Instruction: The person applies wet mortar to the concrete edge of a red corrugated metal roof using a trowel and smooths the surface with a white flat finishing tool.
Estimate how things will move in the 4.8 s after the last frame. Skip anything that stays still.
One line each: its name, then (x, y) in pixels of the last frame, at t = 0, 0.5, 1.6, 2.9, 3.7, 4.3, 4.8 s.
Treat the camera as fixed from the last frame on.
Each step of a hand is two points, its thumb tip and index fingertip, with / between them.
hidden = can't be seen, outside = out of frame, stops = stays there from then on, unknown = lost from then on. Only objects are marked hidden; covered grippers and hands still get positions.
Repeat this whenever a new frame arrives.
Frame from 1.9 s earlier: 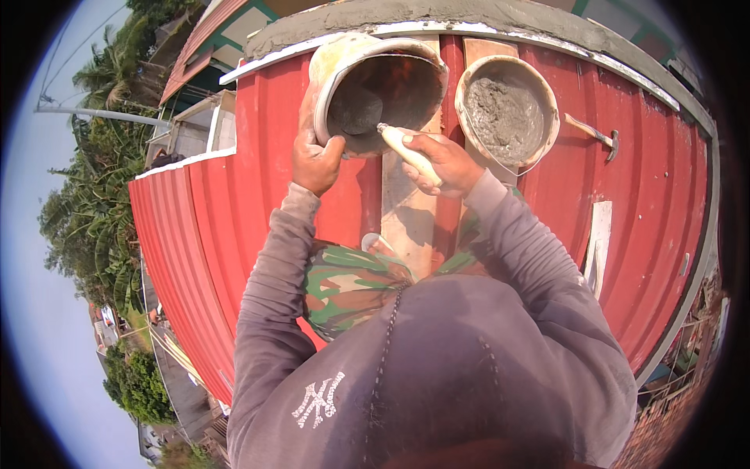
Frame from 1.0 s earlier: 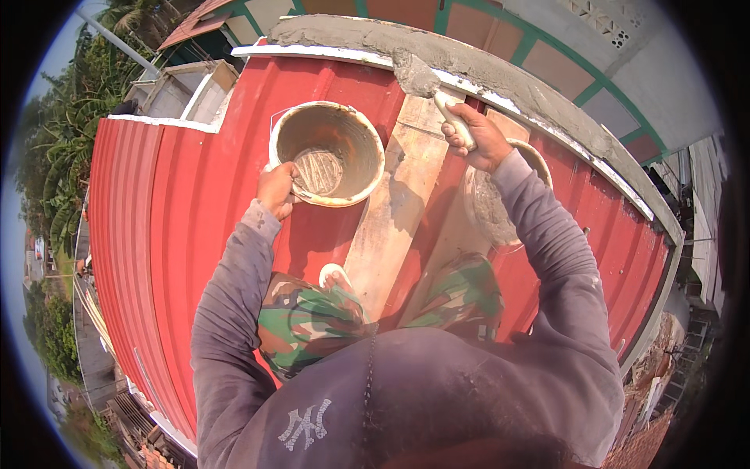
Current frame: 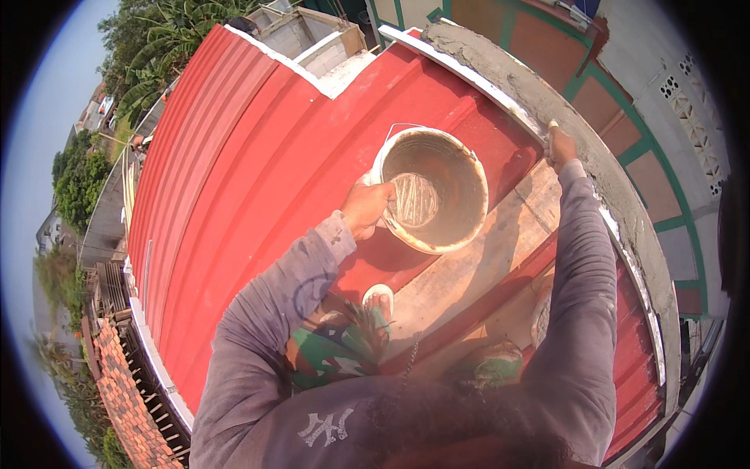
nearly empty cream bucket: (429, 190) (448, 179) (488, 230) (440, 185) (501, 234) (536, 449) (451, 437)
trowel with cream handle: (552, 129) (569, 196) (506, 230) (599, 150) (589, 300) outside outside
left hand: (394, 192)/(398, 183) (417, 180)/(419, 165) (452, 217)/(478, 186) (403, 182)/(405, 170) (453, 204)/(470, 189) (584, 315)/(609, 285) (502, 219)/(505, 193)
right hand: (551, 122)/(545, 133) (546, 238)/(560, 216) (496, 269)/(498, 262) (582, 187)/(600, 170) (555, 318)/(556, 305) outside (432, 460)/(436, 459)

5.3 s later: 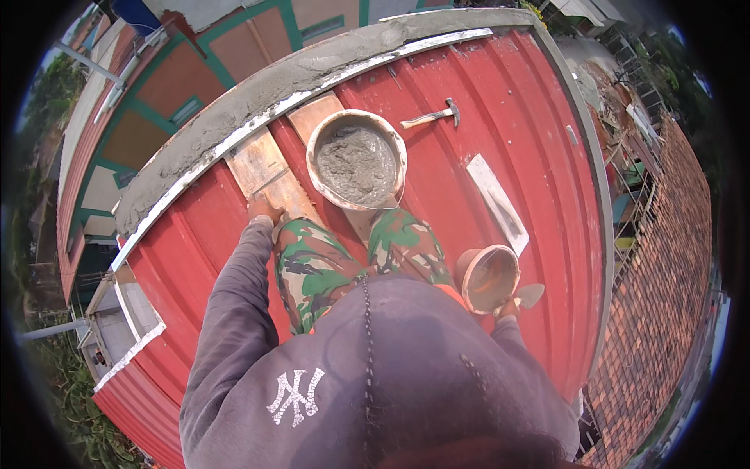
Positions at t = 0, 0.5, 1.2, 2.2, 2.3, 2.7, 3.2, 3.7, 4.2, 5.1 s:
nearly empty cream bucket: (487, 278) (480, 278) (429, 239) stops
trowel with cream handle: (519, 301) (528, 262) (414, 184) (381, 125) (367, 101) (318, 59) (305, 87) (359, 60) (306, 87) (287, 96)
left hand: (284, 212)/(261, 195) (287, 212)/(261, 194) (293, 220)/(266, 191) (299, 222)/(266, 193) stops
right hand: (507, 298)/(508, 295) (516, 260)/(522, 263) (419, 192)/(431, 189) (396, 124)/(401, 133) (379, 97)/(384, 106) (329, 63)/(330, 55) (303, 88)/(312, 97) (355, 63)/(367, 68) (312, 84)/(324, 85) (289, 98)/(295, 107)

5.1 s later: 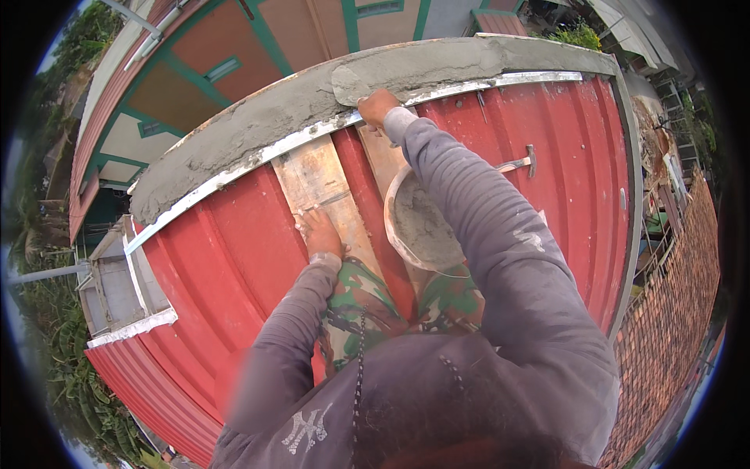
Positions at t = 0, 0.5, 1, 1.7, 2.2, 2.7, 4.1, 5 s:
trowel with cream handle: (361, 98) (404, 79) (506, 220) (475, 227) (331, 89) (309, 120) (417, 86) (506, 74)
right hand: (364, 102)/(369, 115) (402, 86)/(415, 87) (511, 233)/(520, 226) (494, 227)/(493, 238) (347, 95)/(351, 89) (308, 122)/(311, 134) (416, 90)/(427, 101) (504, 74)/(508, 86)

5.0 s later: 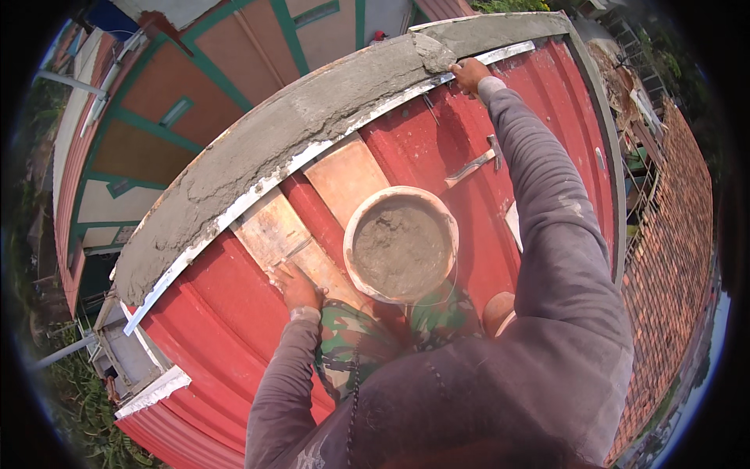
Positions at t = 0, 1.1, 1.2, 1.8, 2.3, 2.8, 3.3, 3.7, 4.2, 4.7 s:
trowel with cream handle: (450, 66) (451, 233) (462, 213) (432, 250) (464, 247) (481, 245) (467, 240) (387, 216) (193, 207) (191, 239)
left hand: (326, 291)/(282, 261) (323, 288)/(282, 257) (323, 285)/(282, 255) (323, 277)/(285, 246) (273, 291)/(243, 297) (254, 330)/(235, 352) (248, 332)/(231, 359) (234, 331)/(232, 355) stops
right hand: (448, 66)/(455, 78) (463, 266)/(469, 255) (470, 251)/(476, 240) (431, 259)/(436, 264) (473, 265)/(477, 271) (489, 261)/(490, 270) (474, 254)/(478, 263) (390, 238)/(405, 244) (190, 223)/(199, 214) (180, 249)/(187, 258)

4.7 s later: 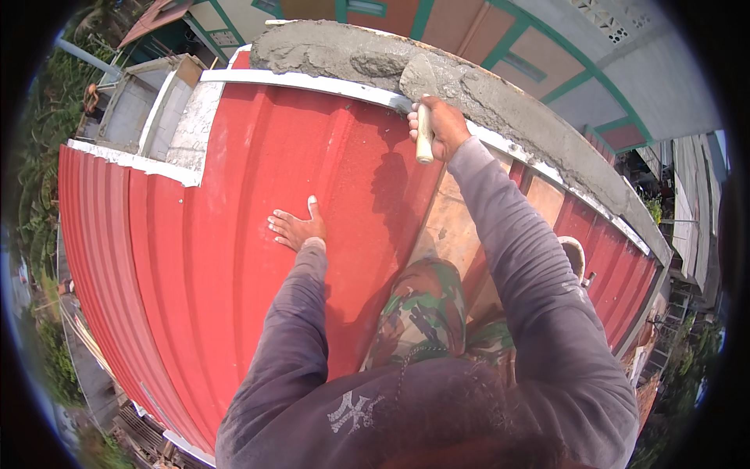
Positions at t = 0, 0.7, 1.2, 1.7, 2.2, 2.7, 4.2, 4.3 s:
trowel with cream handle: (423, 100) (466, 112) (589, 276) (554, 311) stops
left hand: (313, 199)/(274, 213) (309, 197)/(272, 211) (303, 196)/(267, 211) (399, 105)/(375, 103) (400, 104)/(385, 100) (407, 103)/(395, 101) (379, 88)/(367, 93) (379, 87)/(367, 93)
right hand: (423, 93)/(413, 105) (466, 112)/(464, 127) (593, 290)/(588, 298) (575, 279)/(574, 277) (576, 191)/(570, 191) (575, 189)/(569, 189) (575, 233)/(568, 239) (579, 246)/(571, 252)

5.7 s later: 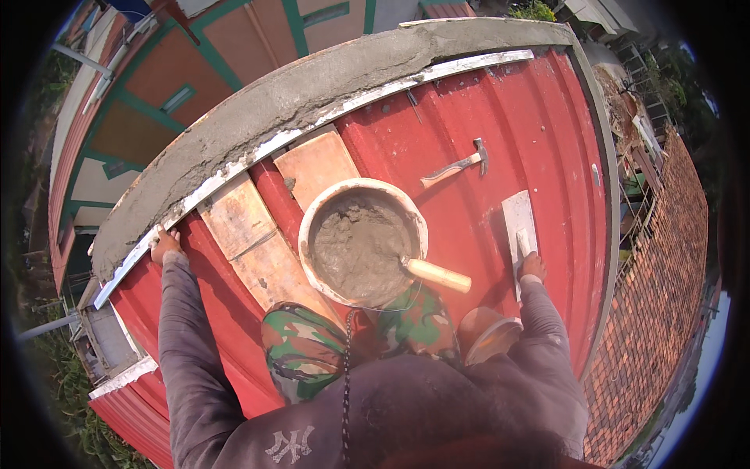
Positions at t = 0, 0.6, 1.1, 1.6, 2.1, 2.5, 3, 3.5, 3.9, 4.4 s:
white flat finishing float: (521, 243) (472, 93) (456, 75) (448, 77) (435, 77) (412, 81) (436, 75) (374, 90) (308, 103) (421, 74)
left hand: (157, 227)/(151, 242) (171, 220)/(166, 228) (170, 223)/(167, 235) (168, 222)/(160, 232) (172, 223)/(154, 248) (170, 226)/(151, 252) (172, 223)/(153, 246) (174, 221)/(157, 243) stops
right hand: (526, 259)/(532, 254) (481, 80)/(483, 81) (457, 64)/(472, 67) (452, 68)/(463, 67) (451, 70)/(458, 64) (425, 77)/(432, 70) (444, 67)/(455, 64) (382, 79)/(394, 72) (324, 105)/(333, 88) (432, 68)/(445, 60)

